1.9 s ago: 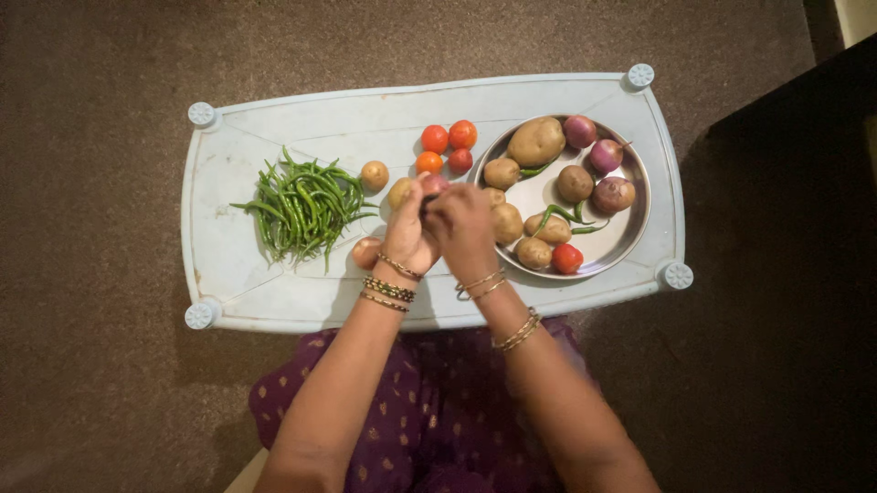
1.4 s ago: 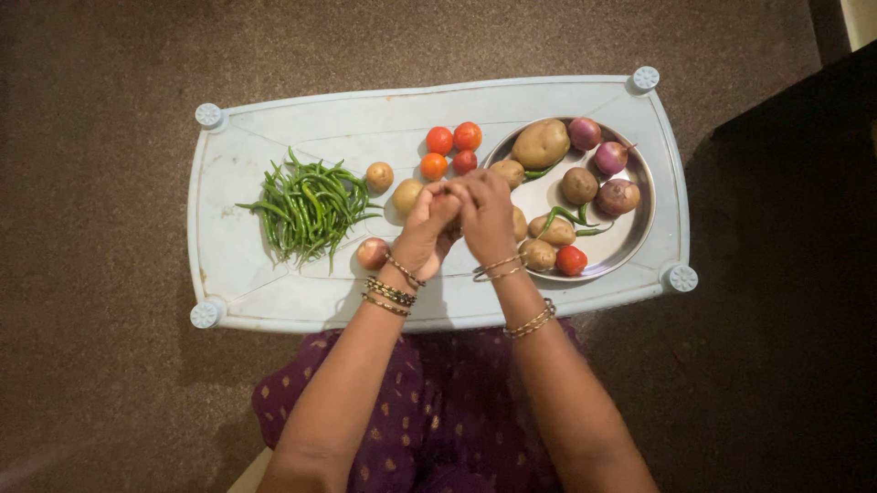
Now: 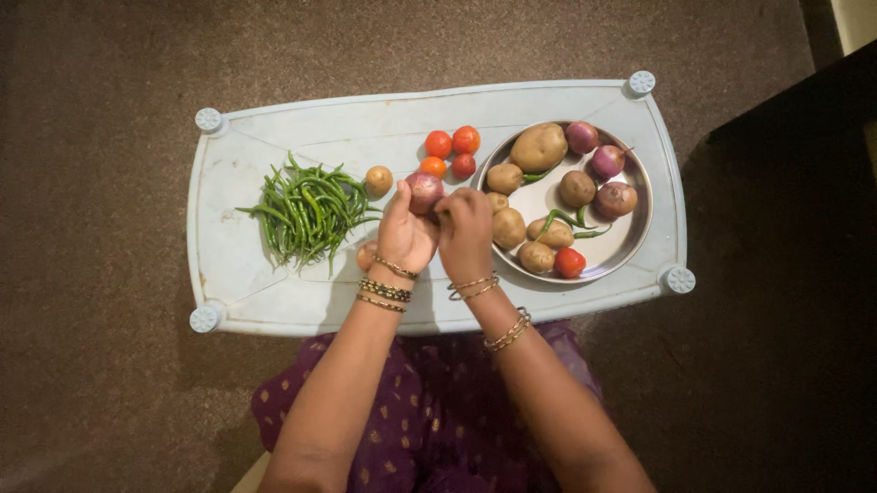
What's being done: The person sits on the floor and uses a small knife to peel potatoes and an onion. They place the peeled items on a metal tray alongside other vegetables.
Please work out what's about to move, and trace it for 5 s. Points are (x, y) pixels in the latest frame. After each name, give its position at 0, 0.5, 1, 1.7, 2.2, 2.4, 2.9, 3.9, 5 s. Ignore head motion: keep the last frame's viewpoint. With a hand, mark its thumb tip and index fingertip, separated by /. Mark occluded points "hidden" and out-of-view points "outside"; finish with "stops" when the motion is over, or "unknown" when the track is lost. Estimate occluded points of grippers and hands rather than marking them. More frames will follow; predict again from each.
red onion: (425, 193) (437, 201) (456, 211) (444, 200) (451, 204) (440, 191) (469, 209) (454, 206) (453, 206)
small black tool: (431, 213) (459, 200) (466, 189) (466, 199) (465, 195) (435, 207) (481, 189) (471, 191) (465, 189)
left hand: (400, 183)/(425, 178) (412, 185)/(432, 182) (446, 196)/(452, 192) (428, 187)/(442, 178) (434, 188)/(445, 180) (422, 182)/(432, 172) (465, 207)/(461, 190) (438, 194)/(449, 186) (453, 200)/(448, 184)
right hand: (436, 215)/(442, 208) (460, 201)/(459, 191) (472, 198)/(470, 188) (469, 202)/(467, 191) (473, 198)/(468, 186) (447, 215)/(439, 203) (488, 193)/(484, 182) (475, 199)/(473, 187) (474, 193)/(472, 182)

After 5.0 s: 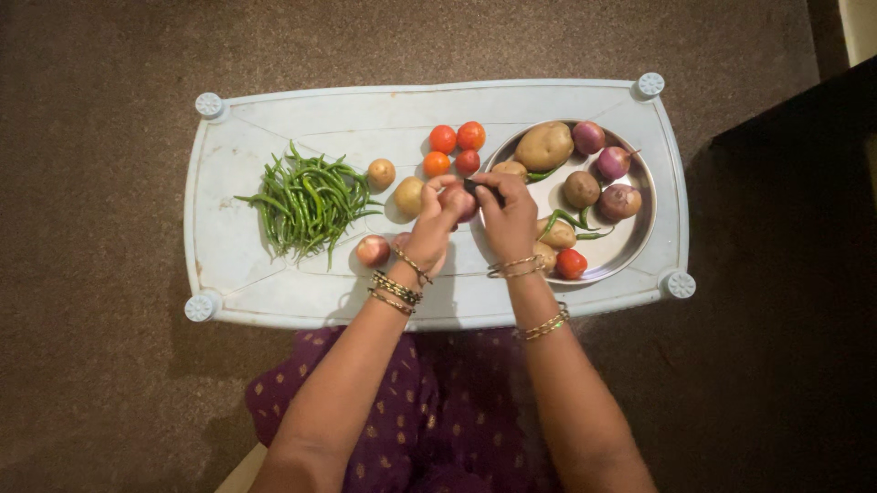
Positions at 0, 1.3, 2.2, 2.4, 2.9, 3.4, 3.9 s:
red onion: (458, 203) (438, 193) (441, 194) (438, 191) (460, 206) (450, 201) (446, 200)
small black tool: (471, 186) (434, 203) (444, 209) (438, 210) (476, 186) (476, 197) (462, 198)
left hand: (458, 196)/(453, 180) (421, 184)/(433, 176) (430, 184)/(429, 175) (425, 180)/(427, 173) (462, 203)/(455, 183) (433, 187)/(452, 178) (436, 185)/(444, 176)
right hand: (480, 190)/(479, 179) (439, 219)/(438, 203) (446, 214)/(449, 203) (439, 219)/(437, 208) (483, 192)/(483, 181) (477, 202)/(481, 191) (469, 202)/(466, 192)

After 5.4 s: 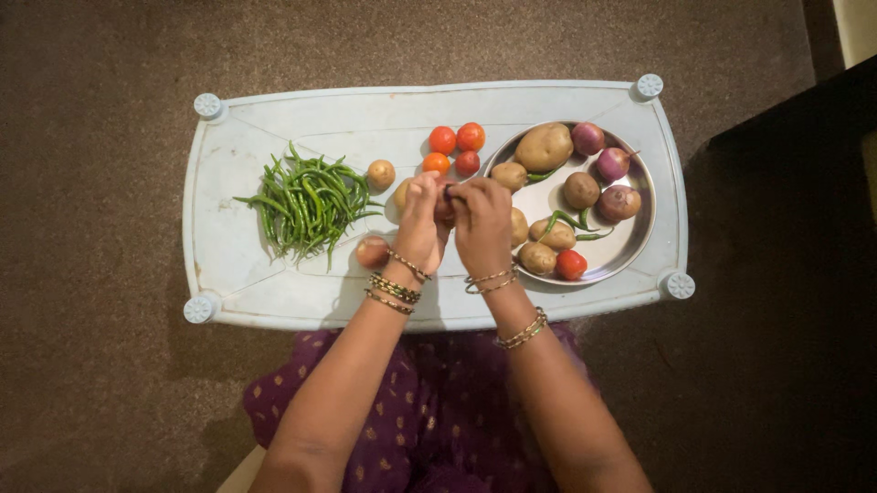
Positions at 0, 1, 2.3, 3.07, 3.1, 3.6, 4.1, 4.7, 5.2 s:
small black tool: (449, 196) (476, 189) (469, 186) (489, 192) (483, 194) (457, 208) (433, 210) (471, 198) (459, 214)
left hand: (424, 181)/(437, 181) (444, 195)/(459, 182) (451, 194)/(448, 197) (446, 199)/(436, 185) (447, 199)/(437, 185) (442, 198)/(447, 189) (419, 185)/(435, 182) (464, 213)/(453, 195) (425, 189)/(429, 191)
right hand: (456, 202)/(454, 194) (486, 197)/(482, 186) (467, 199)/(470, 172) (481, 194)/(491, 186) (480, 194)/(490, 188) (461, 199)/(464, 186) (436, 216)/(435, 211) (477, 192)/(467, 193) (463, 215)/(466, 207)

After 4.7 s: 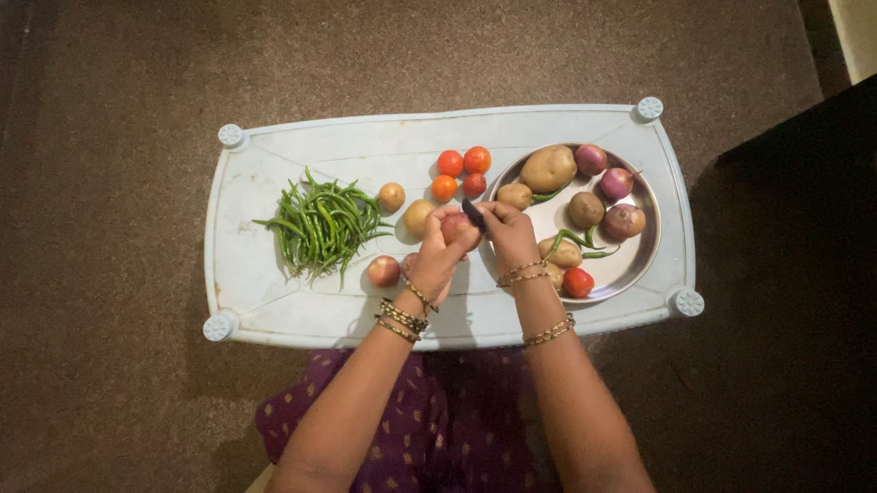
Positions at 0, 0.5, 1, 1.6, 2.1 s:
red onion: (459, 229) (439, 222) (459, 246) (434, 221) (463, 241)
small black tool: (473, 215) (462, 230) (467, 223) (433, 233) (474, 220)
left hand: (466, 230)/(455, 212) (428, 208)/(432, 209) (457, 234)/(458, 231) (421, 207)/(428, 207) (474, 240)/(461, 219)
right hand: (478, 209)/(470, 210) (466, 231)/(469, 223) (471, 223)/(463, 214) (436, 241)/(435, 231) (481, 213)/(476, 213)

